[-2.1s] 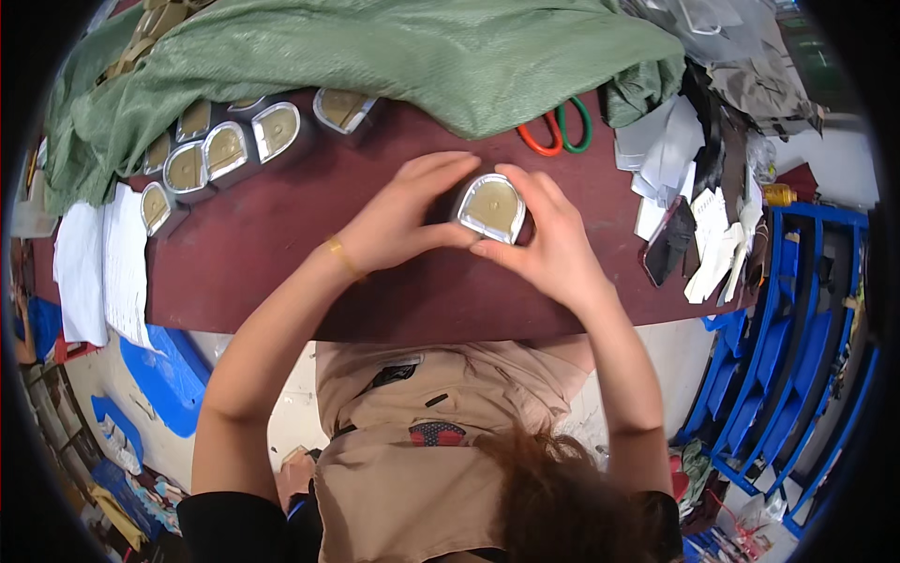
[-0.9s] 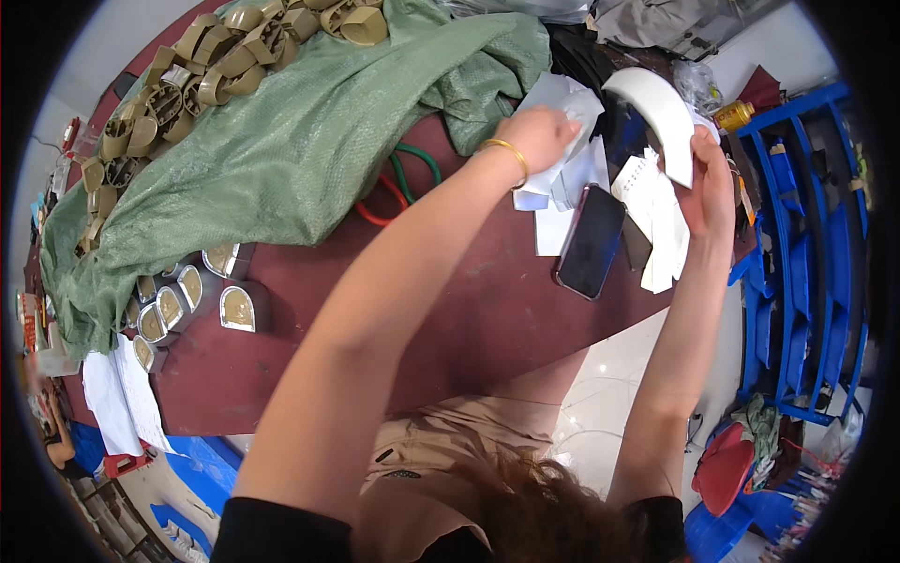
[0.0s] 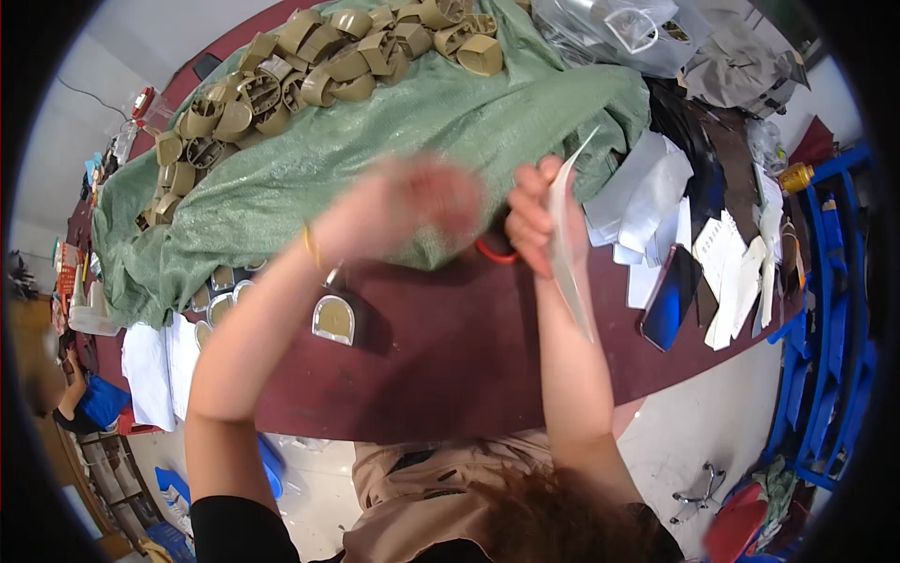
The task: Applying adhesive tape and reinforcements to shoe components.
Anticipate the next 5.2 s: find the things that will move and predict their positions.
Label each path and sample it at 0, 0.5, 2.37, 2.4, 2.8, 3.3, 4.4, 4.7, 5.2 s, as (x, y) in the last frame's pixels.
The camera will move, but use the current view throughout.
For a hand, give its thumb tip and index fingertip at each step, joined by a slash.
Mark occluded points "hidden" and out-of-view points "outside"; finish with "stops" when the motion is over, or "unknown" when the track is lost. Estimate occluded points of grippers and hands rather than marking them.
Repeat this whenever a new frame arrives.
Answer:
tan plastic shoe heel: hidden (361, 11) (433, 370) (429, 370) (441, 406) (427, 419) (438, 387) (463, 387) (478, 404)
silver covering strip: (565, 236) (515, 208) (474, 408) (469, 411) (455, 431) (450, 449) (459, 400) (466, 395) (478, 408)
left hand: (462, 191)/(471, 197) outside/(338, 3) (434, 392)/(406, 313) (418, 393)/(391, 306) (389, 408)/(441, 343) (369, 435)/(466, 379) (428, 415)/(444, 320) (464, 421)/(464, 357) (461, 433)/(488, 389)
right hand: (574, 173)/(548, 172) (522, 163)/(504, 168) (479, 412)/(497, 397) (482, 420)/(500, 402) (473, 427)/(485, 408) (480, 435)/(490, 409) (475, 388)/(478, 384) (472, 405)/(485, 400) (468, 427)/(486, 329)

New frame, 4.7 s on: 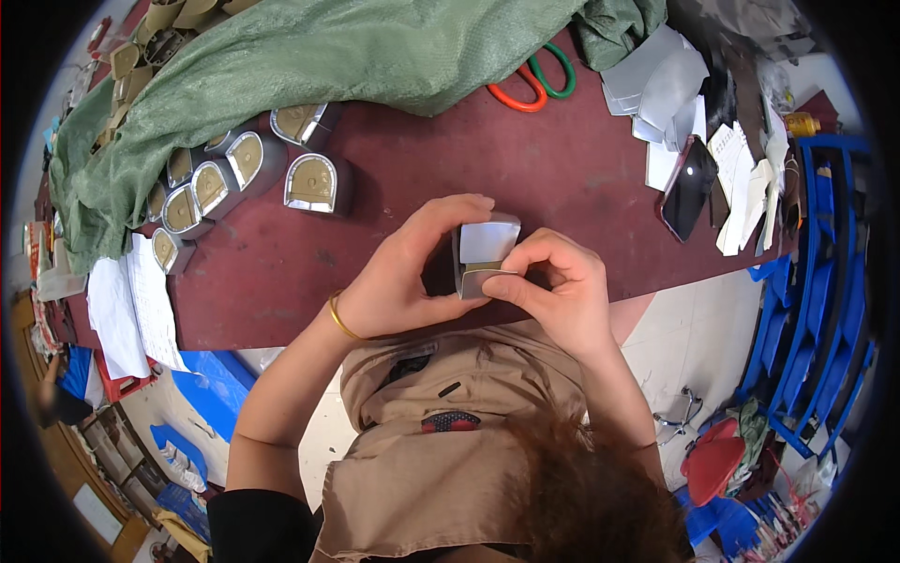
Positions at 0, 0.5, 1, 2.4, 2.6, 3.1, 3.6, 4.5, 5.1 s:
tan plastic shoe heel: (481, 256) (499, 277) (480, 196) (488, 205) (488, 215) (488, 185) (472, 190) (472, 191) (465, 208)
silver covering strip: (484, 267) (500, 283) (479, 160) (488, 241) (505, 243) (488, 218) (477, 222) (498, 191) (442, 213)
left hand: (481, 302)/(484, 216) (474, 320)/(514, 258) (478, 212)/(461, 159) (439, 169)/(489, 154) (445, 169)/(488, 166) (434, 175)/(460, 142) (455, 179)/(474, 151) (448, 196)/(460, 148) (486, 220)/(475, 162)
right hand: (491, 281)/(507, 275) (491, 308)/(509, 184) (496, 211)/(504, 153) (470, 258)/(502, 155) (464, 249)/(500, 163) (470, 233)/(486, 147) (501, 185)/(483, 148) (471, 203)/(473, 152) (506, 171)/(498, 166)

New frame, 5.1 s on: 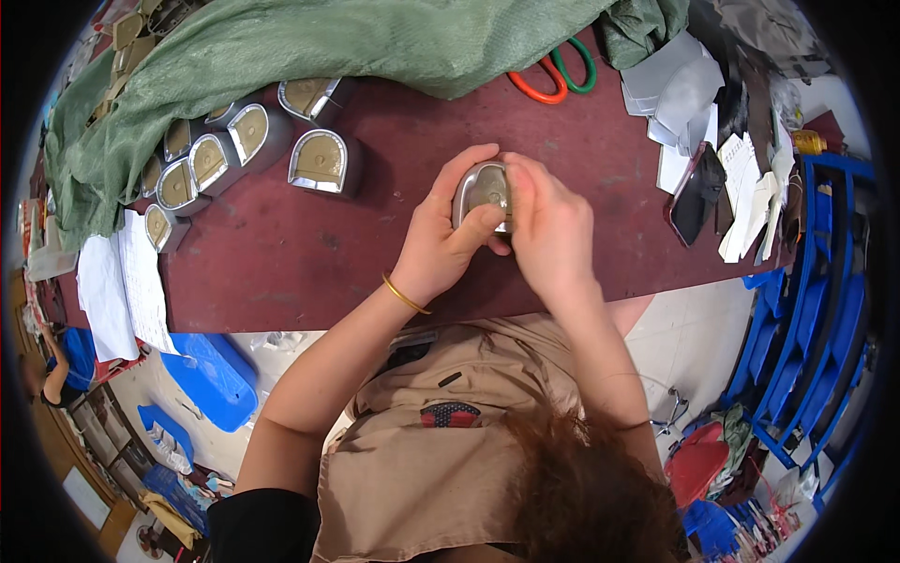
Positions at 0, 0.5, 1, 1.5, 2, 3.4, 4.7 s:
tan plastic shoe heel: (484, 198) (506, 226) (505, 176) (502, 179) (497, 183) (347, 100) (347, 100)
silver covering strip: (460, 201) (513, 254) (500, 202) (499, 205) (494, 206) (337, 122) (337, 122)
silver covering strip: hidden hidden hidden hidden hidden (671, 70) (805, 352)
left hand: (502, 212)/(493, 152) (522, 220)/(525, 166) (497, 140)/(489, 131) (464, 189)/(463, 141) (495, 209)/(494, 140) (455, 221)/(446, 226) outside
right hand: (527, 163)/(516, 158) (519, 178)/(513, 176) (496, 207)/(525, 141) (498, 207)/(526, 143) (523, 168)/(511, 142) (647, 87)/(666, 95) (841, 377)/(828, 373)

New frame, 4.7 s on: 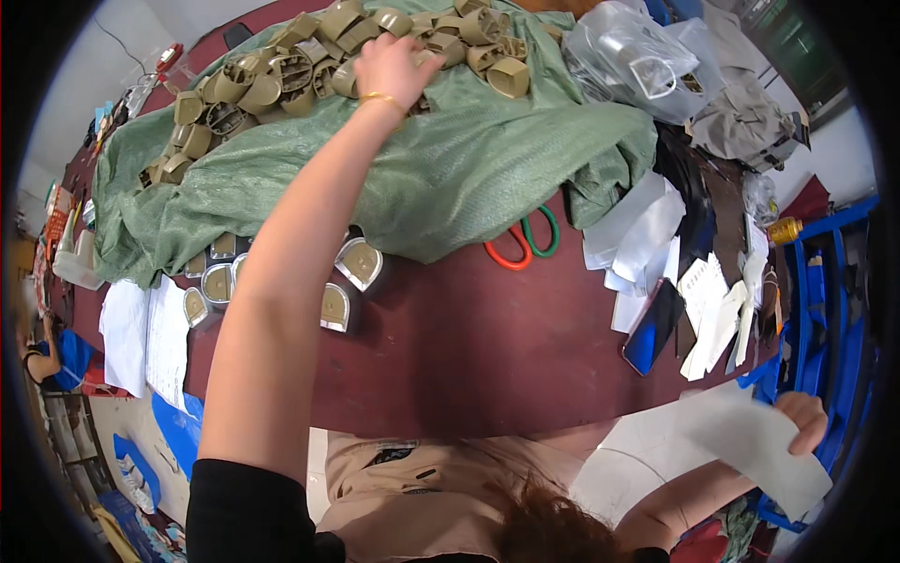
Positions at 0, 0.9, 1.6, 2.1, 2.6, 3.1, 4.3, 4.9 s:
tan plastic shoe heel: hidden (475, 296) (450, 344) (444, 344) (435, 364) (440, 366) (420, 440) (392, 390)
silver covering strip: (752, 443) (489, 362) (488, 401) (488, 390) (466, 403) (461, 405) (476, 402) (441, 417)
left hand: (442, 63)/(417, 49) (409, 246)/(493, 266) (381, 322)/(444, 287) (381, 360)/(437, 286) (394, 361)/(411, 288) (433, 409)/(450, 323) (414, 454)/(432, 414) (377, 434)/(415, 346)
right hand: (795, 453)/(783, 452) (506, 380)/(510, 371) (482, 390)/(495, 379) (482, 375)/(491, 365) (487, 406)/(501, 390) (472, 418)/(494, 404) (540, 388)/(550, 370) (485, 416)/(494, 411)

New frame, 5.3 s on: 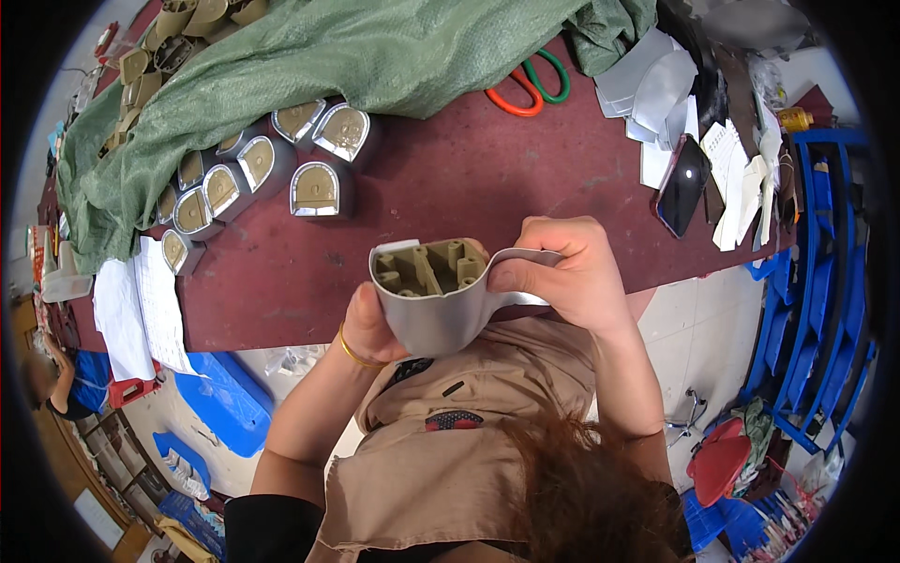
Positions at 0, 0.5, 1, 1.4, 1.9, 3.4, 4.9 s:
tan plastic shoe heel: (429, 281) (451, 249) (455, 247) (483, 255) (472, 248) (478, 282) (475, 250)
silver covering strip: (457, 317) (472, 289) (479, 268) (480, 285) (473, 262) (478, 327) (478, 306)
left hand: (335, 292)/(474, 250) (447, 237)/(441, 183) (457, 288)/(472, 185) (483, 310)/(481, 196) (483, 320)/(463, 195) (447, 310)/(475, 318) (466, 311)/(469, 301)
right hand: (488, 279)/(505, 271) (484, 300)/(494, 282) (509, 258)/(501, 244) (505, 282)/(504, 266) (569, 249)/(547, 247) (489, 349)/(486, 342) (552, 336)/(556, 347)

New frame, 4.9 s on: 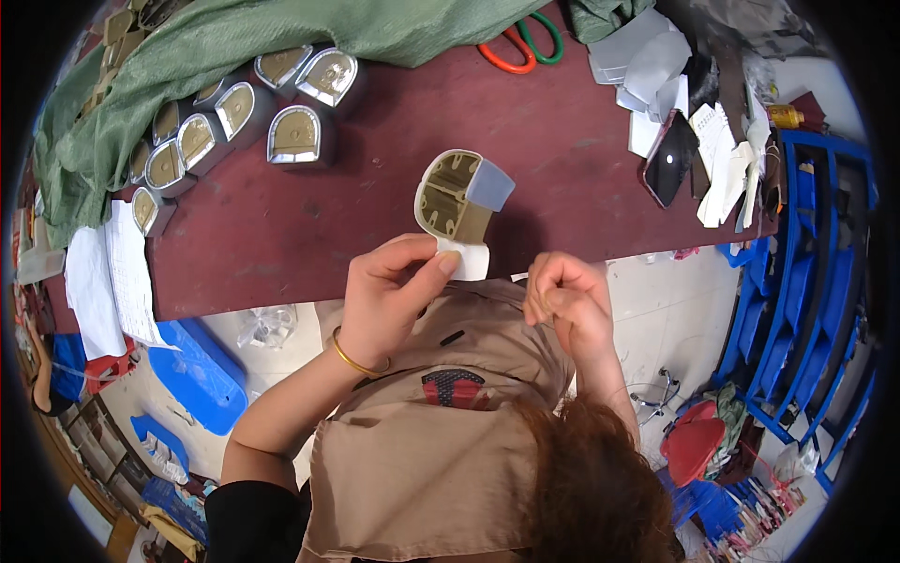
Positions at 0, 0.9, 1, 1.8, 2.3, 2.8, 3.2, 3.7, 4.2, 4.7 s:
tan plastic shoe heel: (461, 200) (465, 195) (449, 164) (481, 194) (484, 196) (461, 181) (447, 209) (449, 227) (455, 238) (503, 179)
silver covering strip: (463, 259) (459, 245) (459, 223) (476, 250) (477, 251) (465, 232) (465, 243) (454, 240) (461, 240) (507, 198)
left hand: (450, 264)/(453, 255) (448, 241)/(461, 238) (437, 216)/(452, 212) (469, 253)/(475, 245) (473, 251)/(482, 246) (442, 222)/(458, 224) (448, 265)/(423, 176) (455, 261)/(438, 188) (461, 269)/(455, 215) (469, 218)/(456, 198)
right hand: (541, 294)/(545, 305) (485, 266)/(481, 259) (488, 285)/(485, 275) (501, 250)/(495, 236) (498, 251)/(504, 240) (520, 264)/(526, 241) (484, 236)/(480, 223) (455, 248)/(471, 240) (466, 267)/(468, 193) (487, 215)/(506, 132)

